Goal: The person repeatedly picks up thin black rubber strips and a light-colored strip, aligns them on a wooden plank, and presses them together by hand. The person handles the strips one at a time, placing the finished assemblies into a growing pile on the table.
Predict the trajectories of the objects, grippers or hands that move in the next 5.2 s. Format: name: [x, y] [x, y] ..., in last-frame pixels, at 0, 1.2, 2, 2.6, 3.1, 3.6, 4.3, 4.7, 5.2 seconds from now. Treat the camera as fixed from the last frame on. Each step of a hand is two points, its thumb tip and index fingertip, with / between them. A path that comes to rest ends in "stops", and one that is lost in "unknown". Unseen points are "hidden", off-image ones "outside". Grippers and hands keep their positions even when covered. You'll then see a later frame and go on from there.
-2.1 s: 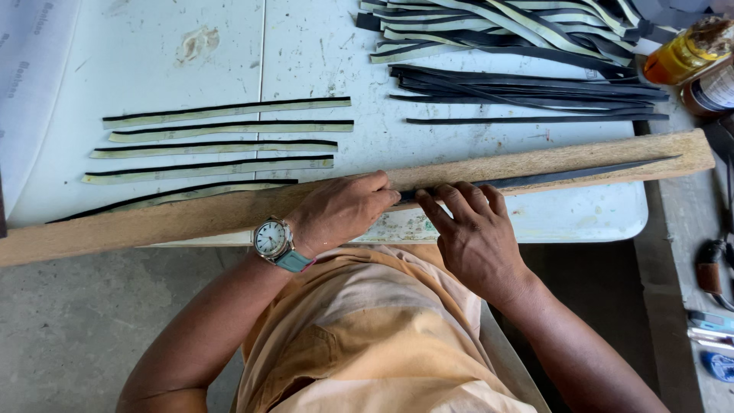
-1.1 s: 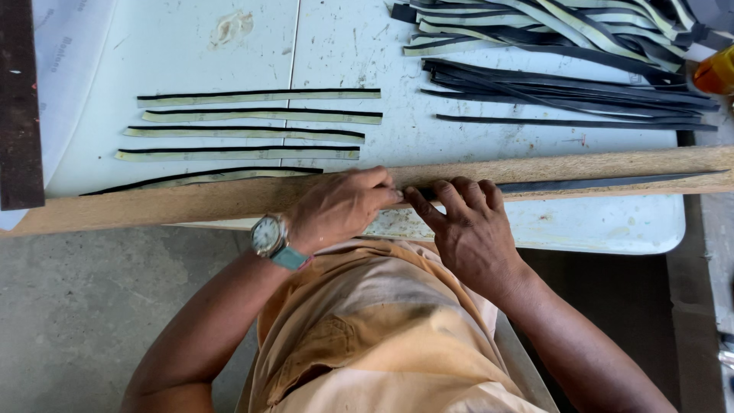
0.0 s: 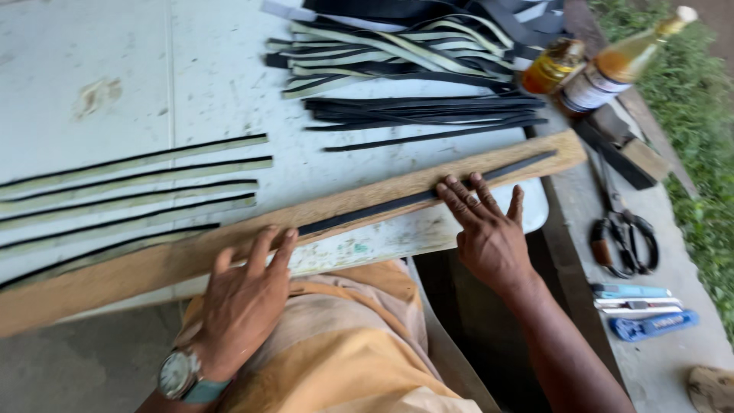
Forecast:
black rubber strip with pale backing: [128, 165] [128, 165] [128, 165] [101, 160] outside [248, 117] [338, 217] stops
left hand: [283, 276]/[291, 229] [305, 243]/[302, 235] [327, 258]/[327, 257] [200, 153]/[194, 132] outside [234, 87]/[191, 11] [220, 240]/[205, 250] [213, 242]/[190, 218] [446, 195]/[453, 182]
right hand: [471, 231]/[444, 185] [566, 162]/[558, 150] [400, 125]/[390, 109] [258, 98]/[259, 98] [223, 70]/outside [310, 138]/[316, 98] [469, 198]/[457, 194] [471, 193]/[468, 183] [474, 186]/[469, 178]

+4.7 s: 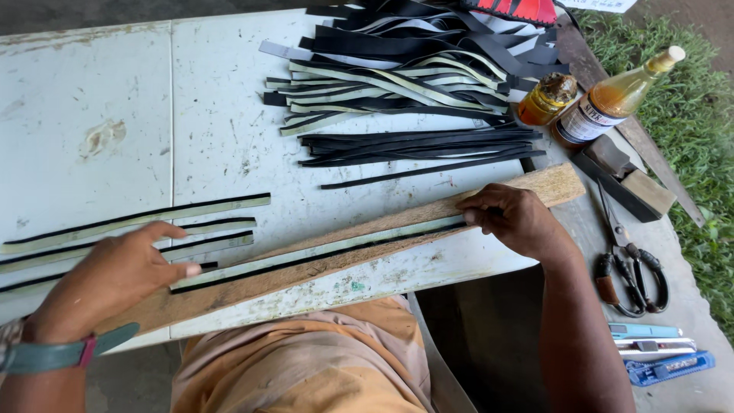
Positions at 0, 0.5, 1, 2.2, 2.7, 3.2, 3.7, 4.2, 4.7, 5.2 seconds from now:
black rubber strip with pale backing: [325, 250] [328, 245] [331, 240] [346, 235] [341, 241] [331, 243] [336, 240] [339, 241] [331, 240] [331, 245]
left hand: [206, 268]/[183, 242] [440, 220]/[446, 207] [437, 216]/[450, 211] [441, 223]/[440, 222] [408, 233]/[417, 226] [398, 234]/[403, 228] [369, 240]/[378, 234] [353, 244]/[362, 237] [341, 248]/[344, 250] [315, 258]/[325, 248]
right hand: [465, 218]/[461, 208] [467, 210]/[462, 203] [472, 214]/[467, 204] [475, 225]/[471, 195] [472, 244]/[454, 210] [443, 253]/[429, 213] [428, 257]/[411, 216] [411, 261]/[395, 222] [392, 259]/[370, 227] [378, 265]/[352, 235]

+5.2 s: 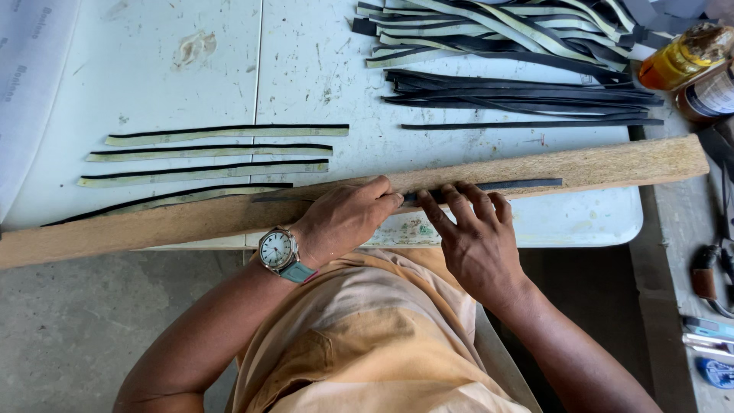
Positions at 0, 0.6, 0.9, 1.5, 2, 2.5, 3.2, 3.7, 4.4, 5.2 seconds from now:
black rubber strip with pale backing: [409, 196] [406, 199] [405, 198] [393, 196] [508, 184] [550, 164] [544, 158] [551, 159] [555, 162] [559, 162]
left hand: [382, 209]/[394, 200] [348, 215]/[361, 205] [341, 213]/[353, 207] [332, 218]/[352, 201] [438, 198]/[449, 184] [480, 183]/[488, 180] [452, 183]/[461, 177] [441, 182]/[446, 183] [412, 190]/[424, 183] [406, 186]/[409, 185]
right hand: [448, 226]/[426, 190] [419, 234]/[397, 197] [414, 231]/[390, 195] [535, 219]/[512, 173] [684, 152]/[678, 131] [544, 209]/[529, 165] [507, 211]/[494, 167] [493, 213]/[480, 170] [475, 215]/[460, 173] [463, 210]/[429, 173]

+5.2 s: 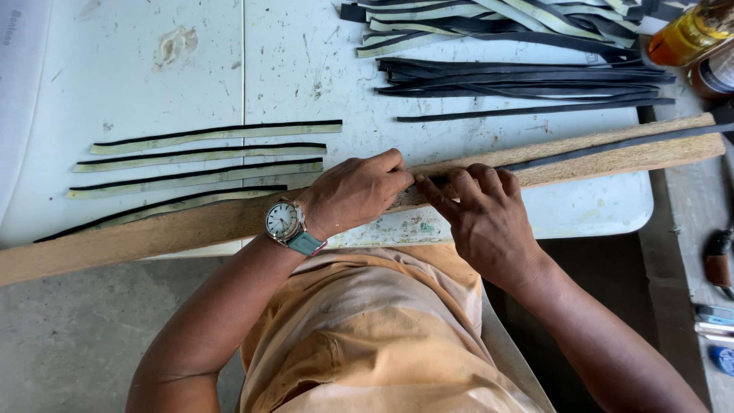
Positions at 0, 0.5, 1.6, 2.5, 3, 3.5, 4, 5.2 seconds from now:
black rubber strip with pale backing: [556, 158] [550, 156] [517, 153] [518, 167] [523, 162] [491, 163] [491, 174] hidden
left hand: [397, 188]/[400, 187] [400, 206]/[406, 174] [393, 196]/[394, 176] [378, 201]/[381, 183] [389, 208]/[391, 171] [358, 207]/[358, 181] [354, 203]/[355, 188] [342, 265]/[339, 257]
right hand: [457, 211]/[420, 174] [444, 223]/[424, 174] [640, 159]/[649, 110] [456, 218]/[464, 171] [462, 215]/[463, 168] [579, 175]/[588, 137] [666, 144]/[667, 125] [387, 96]/[371, 88]

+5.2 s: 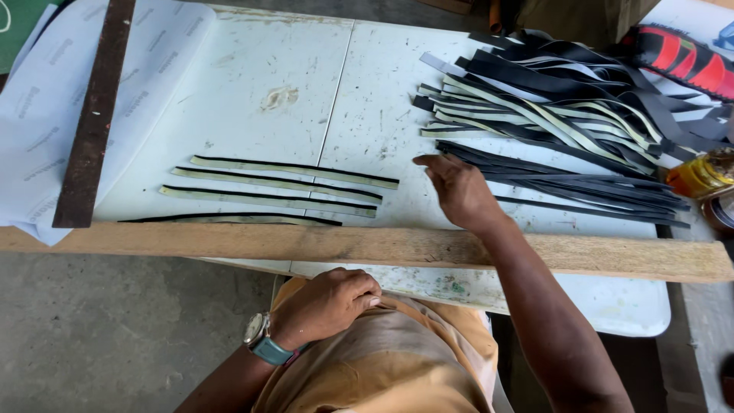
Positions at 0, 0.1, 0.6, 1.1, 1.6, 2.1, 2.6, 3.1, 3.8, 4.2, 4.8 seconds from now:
black rubber strip with pale backing: [296, 169] [296, 169] [278, 159] [438, 93] [450, 229] [483, 251] [521, 251] [497, 230] [504, 230] [511, 230] [487, 229]
left hand: [377, 302]/[373, 295] [369, 298]/[366, 292] [360, 152]/[368, 144] [392, 42]/outside [309, 218]/[309, 211] [305, 249]/[290, 234] [583, 255]/[590, 237] [562, 247]/[571, 240] [550, 247]/[559, 247] [547, 246]/[551, 245] [523, 247]/[523, 246]
right hand: [434, 171]/[420, 163] [415, 176]/[406, 169] [416, 169]/[386, 148] [402, 122]/[412, 76] [571, 234]/[558, 218] [586, 255]/[576, 242] [604, 251]/[597, 240] [586, 249]/[586, 240] [591, 258]/[589, 243] [594, 270]/[586, 232] [575, 278]/[562, 236]

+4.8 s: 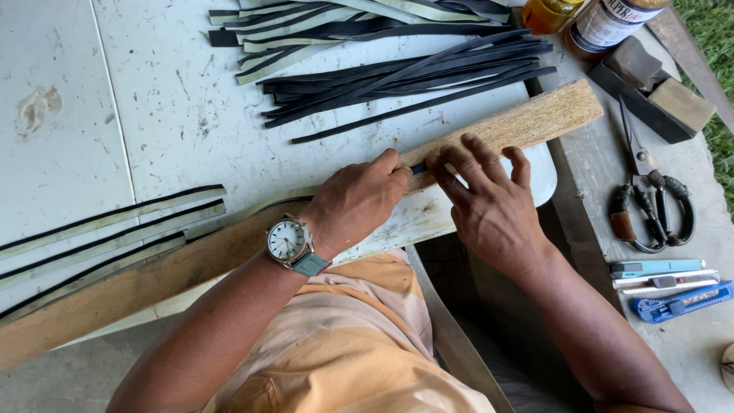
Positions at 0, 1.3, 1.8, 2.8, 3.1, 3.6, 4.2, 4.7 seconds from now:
black rubber strip with pale backing: [323, 195] [323, 195] [332, 197] [331, 198] [421, 170] [432, 172] [440, 161] [443, 163]
left hand: [394, 186]/[395, 185] [343, 204]/[343, 205] [308, 213]/[322, 204] [292, 218]/[302, 205] [403, 179]/[407, 174] [391, 193]/[402, 189] [391, 192]/[394, 186] [367, 200]/[370, 198]
right hand: [461, 199]/[433, 158] [411, 215]/[378, 176] [392, 221]/[358, 183] [449, 168]/[446, 160] [584, 80]/[564, 64] [468, 203]/[436, 161] [450, 210]/[420, 165] [438, 216]/[405, 173]

